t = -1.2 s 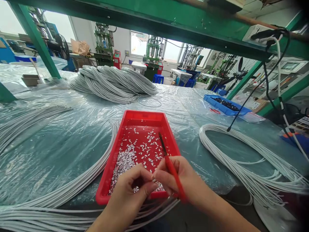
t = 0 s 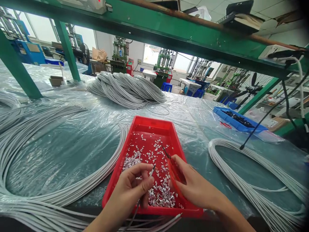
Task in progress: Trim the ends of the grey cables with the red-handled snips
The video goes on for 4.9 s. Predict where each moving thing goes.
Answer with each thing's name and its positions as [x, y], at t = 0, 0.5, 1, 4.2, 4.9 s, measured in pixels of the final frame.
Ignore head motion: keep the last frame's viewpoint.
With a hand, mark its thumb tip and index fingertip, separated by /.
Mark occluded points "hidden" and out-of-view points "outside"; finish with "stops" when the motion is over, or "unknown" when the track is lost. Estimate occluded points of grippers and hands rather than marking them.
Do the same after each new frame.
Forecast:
red-handled snips: [173, 168] [176, 192] [177, 187] hidden hidden
single grey cable: [150, 175] [153, 181] [154, 179] hidden hidden
bunch of grey cables: [53, 215] [53, 215] [53, 215] [117, 136] [148, 194]
left hand: [156, 175]/[154, 169] [159, 182]/[157, 175] [158, 181]/[158, 174] [129, 133]/[143, 150] [171, 197]/[166, 191]
right hand: [169, 183]/[166, 166] [180, 210]/[174, 195] [181, 199]/[172, 187] unknown

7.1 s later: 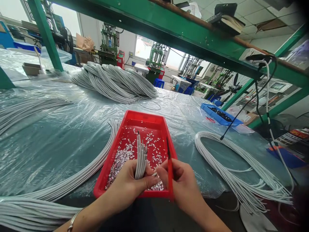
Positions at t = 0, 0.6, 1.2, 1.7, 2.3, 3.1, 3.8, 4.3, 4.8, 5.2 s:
red-handled snips: [170, 170] [173, 163] [162, 160] [166, 158] [167, 154] [162, 156] [162, 152] [193, 166] [184, 166] [170, 185]
bunch of grey cables: [141, 165] [141, 167] [135, 164] [136, 162] [137, 160] [137, 159] [132, 158] [133, 158] [136, 159] [138, 161]
left hand: [161, 177]/[151, 180] [156, 172]/[154, 181] [153, 173]/[146, 175] [152, 165]/[149, 171] [151, 163]/[147, 172] [152, 164]/[148, 172] [147, 160]/[144, 159] [146, 161]/[145, 162] [147, 161]/[146, 162] [150, 166]/[148, 168]
right hand: [152, 180]/[162, 177] [153, 175]/[155, 171] [153, 155]/[159, 178] [152, 156]/[155, 164] [147, 168]/[151, 163] [150, 151]/[153, 167] [157, 156]/[165, 162] [189, 174]/[170, 155] [177, 162]/[172, 166] [171, 193]/[165, 173]

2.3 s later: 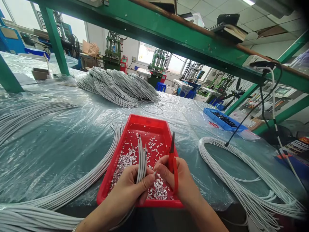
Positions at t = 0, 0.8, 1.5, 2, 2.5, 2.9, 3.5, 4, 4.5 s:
red-handled snips: [173, 164] [168, 165] [167, 159] [202, 178] [190, 176] [176, 196] [176, 196] [177, 195] [194, 180]
bunch of grey cables: [142, 169] [143, 168] [137, 166] [138, 166] [140, 167] [143, 169] [143, 171] [143, 168] [147, 170]
left hand: [156, 172]/[152, 182] [158, 174]/[154, 183] [152, 169]/[149, 167] [152, 169]/[150, 170] [152, 170]/[151, 171] [155, 175]/[153, 177] [156, 177]/[153, 178] [156, 173]/[154, 175] [160, 173]/[157, 178]
right hand: [152, 178]/[156, 172] [156, 160]/[158, 176] [162, 164]/[169, 171] [199, 188]/[176, 164] [184, 172]/[177, 175] [177, 206]/[170, 182] [177, 206]/[167, 187] [180, 225]/[173, 183] [183, 187]/[182, 171]

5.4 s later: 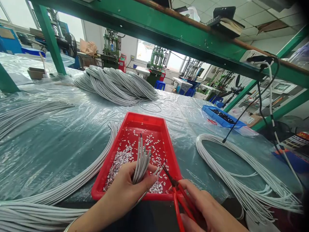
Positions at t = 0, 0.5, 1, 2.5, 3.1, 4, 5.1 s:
red-handled snips: hidden hidden [178, 198] [172, 165] [168, 166] [167, 150] [172, 155]
bunch of grey cables: [141, 167] [142, 168] [140, 167] [139, 167] [138, 164] [127, 154] [132, 156]
left hand: [159, 172]/[156, 173] [159, 175]/[156, 175] [161, 181]/[154, 177] [161, 182]/[154, 186] [158, 175]/[149, 176] [144, 156]/[141, 154] [147, 156]/[147, 159]

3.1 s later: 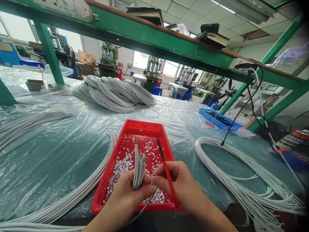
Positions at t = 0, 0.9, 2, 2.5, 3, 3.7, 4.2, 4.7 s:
red-handled snips: [168, 174] [166, 157] [172, 162] [167, 155] [165, 184] [177, 184] [162, 166] [159, 155]
bunch of grey cables: [139, 173] [126, 163] [132, 166] [130, 163] [127, 168] [129, 176] [133, 179] [128, 167]
left hand: [158, 183]/[149, 185] [143, 165]/[141, 163] [147, 165]/[147, 168] [141, 164]/[141, 167] [144, 165]/[141, 168] [143, 180]/[143, 193] [152, 186]/[149, 195] [144, 170]/[142, 180]
right hand: [149, 182]/[152, 182] [164, 167]/[159, 153] [165, 168]/[167, 171] [161, 166]/[158, 152] [163, 199]/[160, 170] [181, 196]/[167, 183] [151, 168]/[159, 187] [141, 159]/[151, 172]

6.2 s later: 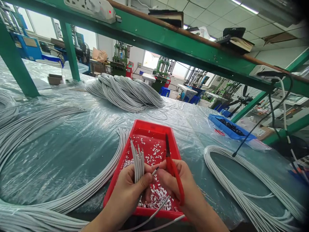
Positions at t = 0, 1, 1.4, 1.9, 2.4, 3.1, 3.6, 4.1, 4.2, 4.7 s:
red-handled snips: [172, 168] [179, 167] [176, 181] [180, 179] [183, 162] [185, 196] [186, 197] [203, 190] [206, 180] [184, 176]
bunch of grey cables: [139, 169] [140, 169] [143, 168] [145, 168] [146, 167] [148, 178] [147, 177] [149, 180] [151, 180] [146, 181]
left hand: [155, 171]/[152, 172] [154, 168]/[154, 166] [157, 169]/[156, 167] [159, 169]/[159, 169] [157, 164]/[160, 166] [168, 179]/[162, 177] [167, 180]/[162, 179] [169, 183]/[166, 194] [170, 182]/[170, 193] [166, 185]/[159, 192]
right hand: [154, 170]/[154, 173] [175, 169]/[168, 158] [177, 194]/[170, 174] [182, 184]/[174, 169] [179, 173]/[173, 162] [190, 212]/[179, 183] [191, 215]/[179, 185] [193, 201]/[183, 190] [183, 193]/[178, 185] [166, 183]/[169, 187]

